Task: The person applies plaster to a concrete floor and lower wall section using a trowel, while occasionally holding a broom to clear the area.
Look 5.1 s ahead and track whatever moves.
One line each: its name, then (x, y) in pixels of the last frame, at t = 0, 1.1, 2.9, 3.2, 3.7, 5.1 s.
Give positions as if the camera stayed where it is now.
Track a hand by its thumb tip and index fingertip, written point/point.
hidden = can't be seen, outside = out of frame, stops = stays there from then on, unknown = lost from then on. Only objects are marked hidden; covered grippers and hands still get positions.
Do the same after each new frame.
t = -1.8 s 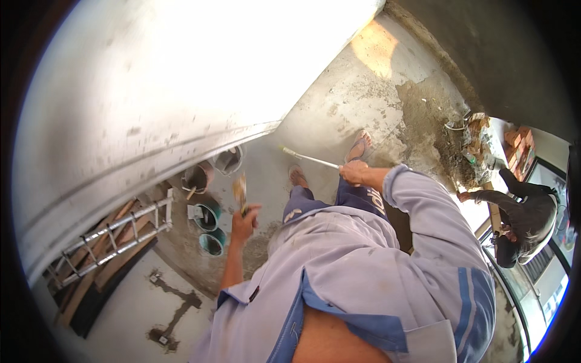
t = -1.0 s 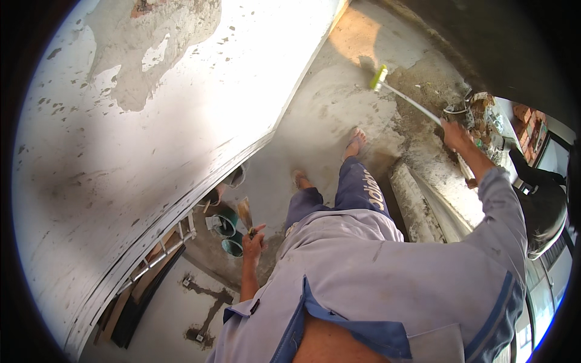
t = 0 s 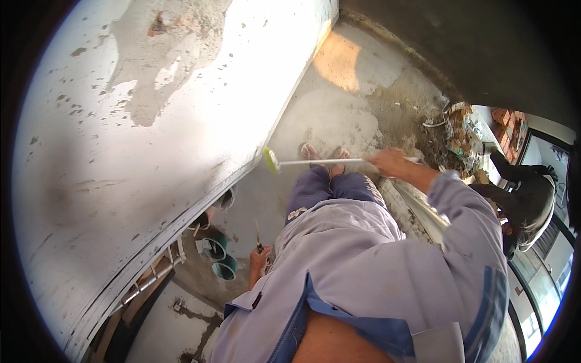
green broom with white handle: (325, 162) (343, 102) (374, 80) (375, 44) (383, 44) (392, 110)
metal scraper trowel: (257, 236) (276, 186) (287, 159) (274, 152) (281, 152) (332, 58)
left hand: (270, 249)/(268, 248) (286, 204)/(285, 203) (293, 182)/(292, 184) (288, 175)/(287, 175) (285, 175)/(285, 175) (332, 65)/(329, 70)
right hand: (382, 166)/(370, 159) (382, 103)/(373, 101) (414, 85)/(403, 82) (417, 58)/(407, 54) (422, 72)/(413, 63) (399, 164)/(401, 158)

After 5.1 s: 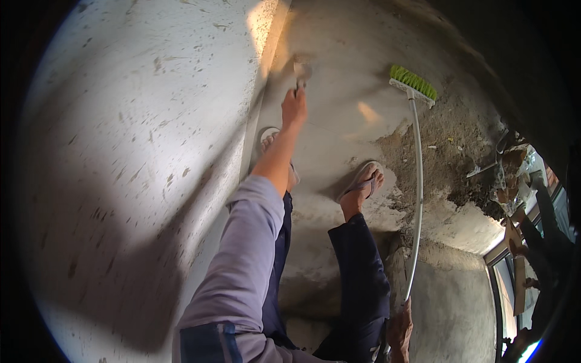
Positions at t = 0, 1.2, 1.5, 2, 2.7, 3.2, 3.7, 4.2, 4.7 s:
green broom with white handle: (419, 177) (482, 130) (485, 240) (518, 226) (491, 244) (502, 287) (474, 257) (433, 241) (378, 315)
metal scraper trowel: (300, 73) (273, 249) (244, 290) (228, 317) (221, 331) (204, 339) (209, 329) (217, 312) (212, 306)
left hand: (302, 90)/(299, 96) (258, 274)/(263, 281) (241, 306)/(246, 311) (223, 331)/(231, 336) (215, 344)/(219, 346) (197, 353)/(204, 353) (189, 347)/(195, 342) (195, 325)/(198, 323) (202, 316)/(209, 313)
right hand: (400, 309)/(409, 293) (541, 228)/(535, 195) (526, 309)/(529, 279) (526, 276)/(531, 247) (492, 302)/(500, 276) (489, 321)/(496, 301) (456, 295)/(457, 282) (435, 291)/(439, 269) (375, 334)/(372, 323)

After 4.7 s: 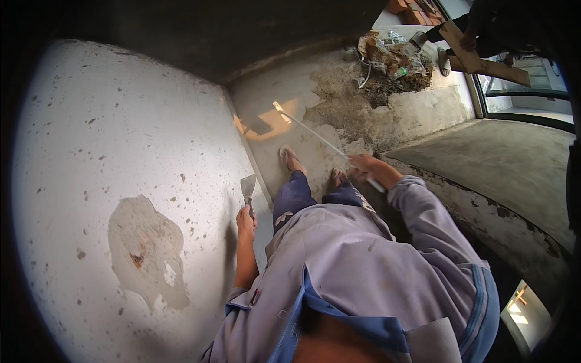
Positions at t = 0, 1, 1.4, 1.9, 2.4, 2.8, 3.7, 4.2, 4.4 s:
green broom with white handle: (322, 140) (348, 139) (324, 170) (338, 167) (374, 128) (363, 129) (353, 142) (352, 138) (352, 136)
metal scraper trowel: (248, 191) (284, 253) (291, 269) (285, 271) (279, 260) (282, 239) (300, 134) (309, 131) (312, 118)
left hand: (246, 206)/(252, 209) (286, 270)/(291, 272) (293, 283)/(298, 286) (290, 285)/(294, 287) (281, 277)/(286, 280) (281, 257)/(285, 262) (299, 142)/(298, 146) (307, 134)/(303, 139) (311, 127)/(308, 134)
right hand: (348, 158)/(343, 158) (363, 150)/(367, 153) (352, 179)/(350, 181) (360, 182)/(355, 178) (384, 155)/(383, 157) (377, 151)/(376, 152) (367, 203)/(368, 189) (366, 193)/(366, 178) (368, 192)/(367, 177)

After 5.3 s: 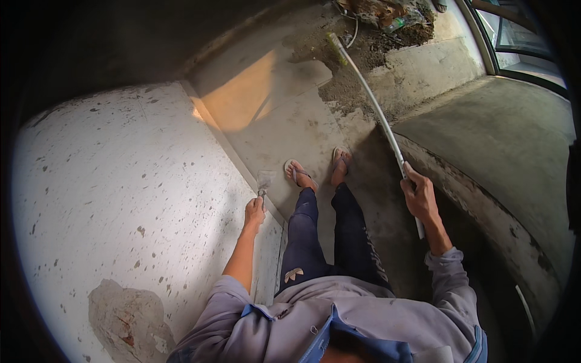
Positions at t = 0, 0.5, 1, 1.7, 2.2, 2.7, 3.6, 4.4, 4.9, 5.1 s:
green broom with white handle: (379, 113) (379, 189) (357, 198) (336, 189) (382, 118) (429, 109) (398, 112) (399, 104) stops
metal scraper trowel: (264, 183) (262, 209) (308, 239) (285, 229) (263, 214) (280, 173) (324, 132) (337, 126) (343, 130) (349, 138)
left hand: (262, 198)/(264, 205) (257, 223)/(259, 229) (300, 253)/(300, 259) (280, 245)/(282, 251) (260, 230)/(263, 237) (273, 196)/(274, 205) (325, 139)/(322, 144) (340, 135)/(336, 137) (357, 141)/(357, 145) (359, 146)/(359, 149)
right hand: (406, 184)/(406, 166) (387, 271)/(392, 258) (366, 260)/(367, 250) (350, 244)/(351, 233) (387, 166)/(378, 163) (396, 147)/(392, 145) (380, 137)/(373, 140) (380, 128)/(373, 131) stops

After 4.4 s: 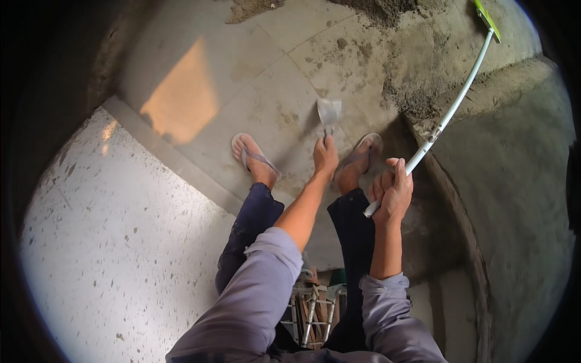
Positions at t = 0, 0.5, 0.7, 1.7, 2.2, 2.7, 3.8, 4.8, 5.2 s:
green broom with white handle: (452, 109) (454, 106) (453, 109) (462, 104) (461, 102) (465, 104) (462, 108) (466, 117) (468, 117)
metal scraper trowel: (329, 116) (339, 123) (350, 136) (328, 86) (321, 91) (341, 92) (379, 65) (401, 86) (388, 108)
left hand: (334, 133)/(329, 135) (363, 144)/(363, 148) (367, 152)/(366, 154) (325, 108)/(324, 114) (317, 99)/(310, 104) (334, 103)/(326, 107) (368, 86)/(360, 89) (395, 100)/(387, 99) (380, 124)/(370, 125)
right hand: (407, 159)/(391, 162) (413, 159)/(400, 161) (411, 159)/(399, 161) (418, 154)/(406, 156) (411, 157)/(400, 159) (415, 156)/(403, 159) (423, 156)/(410, 157) (434, 157)/(418, 157) (436, 157)/(420, 156)

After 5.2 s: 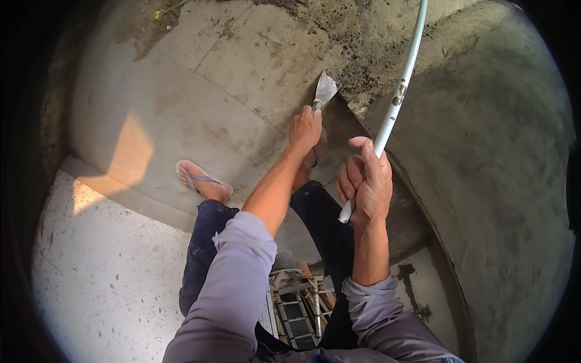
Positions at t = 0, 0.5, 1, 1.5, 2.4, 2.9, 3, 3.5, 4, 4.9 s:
green broom with white handle: (406, 79) (402, 78) (413, 76) (410, 78) (407, 71) (409, 71) (413, 73) (413, 69) (410, 64) (426, 52)
metal scraper trowel: (324, 92) (325, 81) (370, 30) (325, 83) (365, 50) (301, 112) (326, 75) (298, 91) (273, 111) outside
left hand: (317, 112)/(309, 115) (317, 100)/(308, 101) (358, 45)/(352, 52) (315, 98)/(305, 99) (356, 57)/(348, 62) (305, 127)/(300, 127) (323, 95)/(317, 95) (300, 105)/(295, 107) (278, 125)/(275, 129) (272, 11)/(283, 23)
right hand: (372, 141)/(353, 144) (369, 141)/(350, 143) (376, 140)/(354, 142) (380, 140)/(358, 141) (375, 139)/(352, 140) (372, 141)/(351, 142) (374, 142)/(353, 143) (374, 141)/(355, 142) (372, 140)/(352, 141) (385, 158)/(367, 153)

